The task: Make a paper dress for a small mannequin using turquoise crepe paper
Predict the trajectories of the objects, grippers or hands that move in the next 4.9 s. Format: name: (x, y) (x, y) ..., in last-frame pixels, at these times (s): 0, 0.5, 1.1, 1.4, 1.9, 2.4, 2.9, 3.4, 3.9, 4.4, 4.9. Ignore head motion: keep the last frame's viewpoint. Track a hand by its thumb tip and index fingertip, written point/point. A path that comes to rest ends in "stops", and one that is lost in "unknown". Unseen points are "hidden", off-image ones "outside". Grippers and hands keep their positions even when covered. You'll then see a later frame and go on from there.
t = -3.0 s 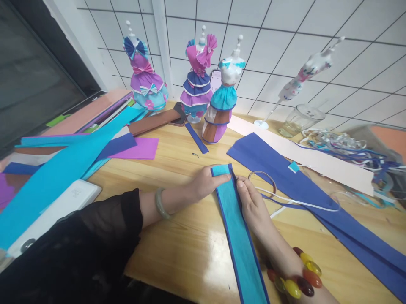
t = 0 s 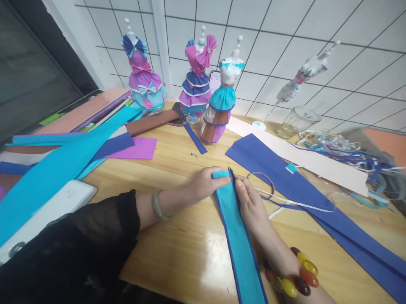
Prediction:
turquoise paper strip with navy edging: (236, 235) (235, 236) (232, 240) (232, 245) (246, 210) (227, 209) (226, 227) (264, 230) (265, 218) (236, 213) (223, 210)
small thread snips: (233, 178) (233, 177) (252, 174) (250, 173) (330, 170) (326, 248) hidden hidden hidden hidden hidden
thin navy paper trimming: hidden hidden (240, 172) (221, 165) stops
left hand: (233, 180)/(228, 183) (232, 180)/(228, 182) (240, 191)/(236, 174) (241, 200)/(243, 172) (243, 212)/(239, 207) (232, 207)/(231, 207) (229, 223)/(253, 221) (222, 205)/(227, 204) (229, 189)/(219, 191) (229, 170)/(227, 173) (238, 83)/(224, 65)
right hand: (236, 179)/(228, 180) (236, 178)/(229, 180) (240, 177)/(243, 169) (231, 179)/(241, 163) (297, 168)/(312, 159) (311, 246)/(311, 236) (275, 244)/(274, 218) (270, 220)/(272, 226) (270, 206)/(269, 207) (228, 196)/(232, 203) (221, 196)/(219, 199)

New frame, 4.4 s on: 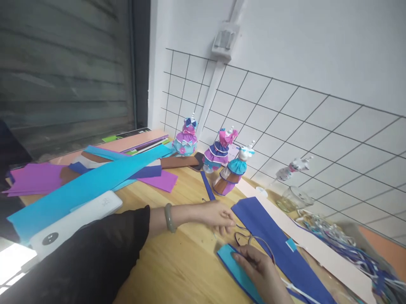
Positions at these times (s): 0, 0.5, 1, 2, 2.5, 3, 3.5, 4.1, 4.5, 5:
turquoise paper strip with navy edging: (239, 274) (227, 269) (226, 270) (262, 290) stops
small thread snips: hidden hidden hidden hidden hidden outside outside (309, 249) (281, 209) (278, 207)
mannequin with turquoise, brown and purple tiered skirt: (234, 171) (235, 171) (240, 182) (233, 207) (237, 218) (234, 180) (240, 196) (241, 207) (241, 207) (241, 212)
long navy crepe paper sheet: (282, 253) (282, 253) (282, 253) (282, 253) (282, 253) (304, 272) (332, 291) stops
left hand: (236, 224)/(234, 227) (250, 161)/(242, 147) (252, 155)/(250, 151) (265, 181)/(260, 169) (270, 221)/(272, 185) (253, 168)/(248, 146) (264, 185)/(258, 165) (270, 199)/(261, 173) (269, 199)/(262, 176) (270, 201)/(264, 183)
right hand: (233, 252)/(234, 264) (226, 250)/(221, 255) (225, 251)/(220, 259) (275, 210)/(275, 200) (285, 211)/(276, 205) outside outside (309, 247)/(302, 256) (276, 207)/(277, 220) (274, 207)/(270, 213)

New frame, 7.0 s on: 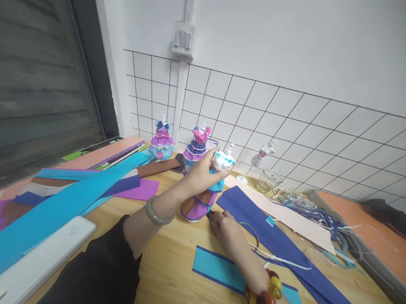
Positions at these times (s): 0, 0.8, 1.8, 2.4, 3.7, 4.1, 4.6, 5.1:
small thread snips: (212, 216) (226, 227) stops
mannequin with turquoise, brown and purple tiered skirt: (211, 186) (234, 195) (235, 196) (237, 196) (233, 197) stops
left hand: (229, 174)/(223, 148) (242, 202)/(243, 176) (241, 203)/(244, 178) stops
right hand: (212, 216)/(213, 219) (252, 199)/(248, 202) (251, 198)/(245, 203) (250, 199)/(244, 201) (252, 201)/(247, 206) (251, 201)/(247, 207) (251, 201)/(248, 208) (254, 201)/(250, 209)

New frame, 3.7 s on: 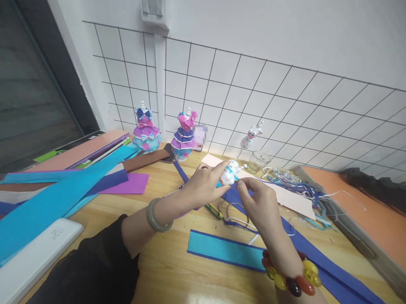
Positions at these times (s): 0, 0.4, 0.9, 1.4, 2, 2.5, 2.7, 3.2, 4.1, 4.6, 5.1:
mannequin with turquoise, brown and purple tiered skirt: (222, 181) (222, 181) (222, 181) (220, 182) (219, 182) (219, 183) (219, 183) (211, 195) (213, 206) (212, 211) (214, 213)
left hand: (229, 186)/(231, 162) (229, 186)/(233, 163) (229, 185)/(231, 162) (230, 186)/(231, 163) (230, 187)/(231, 161) (231, 187)/(231, 162) (231, 187)/(231, 163) (234, 185)/(235, 165) (230, 174)/(230, 166) (230, 175)/(230, 179) (226, 174)/(228, 180)
right hand: (240, 183)/(235, 188) (239, 182)/(236, 189) (238, 182)/(236, 189) (241, 182)/(238, 190) (239, 179)/(236, 191) (241, 179)/(238, 191) (239, 178)/(238, 192) (246, 176)/(242, 190) (234, 181)/(234, 172) (232, 187)/(233, 175) (233, 185)/(236, 177)

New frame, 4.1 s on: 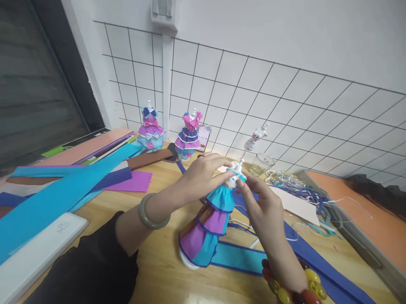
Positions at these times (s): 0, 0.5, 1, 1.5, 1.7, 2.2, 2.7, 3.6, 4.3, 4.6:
mannequin with turquoise, brown and purple tiered skirt: (217, 207) (216, 212) (218, 214) (219, 211) (219, 211) (223, 215) (227, 213) (225, 210) (230, 214) (233, 210)
left hand: (235, 175)/(236, 168) (235, 177)/(235, 181) (231, 175)/(233, 182) (233, 175)/(234, 180) (233, 173)/(231, 180) (235, 173)/(234, 180) (227, 160)/(228, 166) (230, 164)/(228, 169) (231, 164)/(235, 161) (228, 164)/(236, 160)
right hand: (239, 183)/(238, 174) (237, 188)/(238, 176) (238, 187)/(241, 178) (237, 186)/(240, 177) (236, 186)/(238, 178) (239, 185)/(242, 181) (248, 181)/(249, 178) (251, 180)/(250, 177) (254, 179)/(255, 176) (259, 178)/(255, 172)

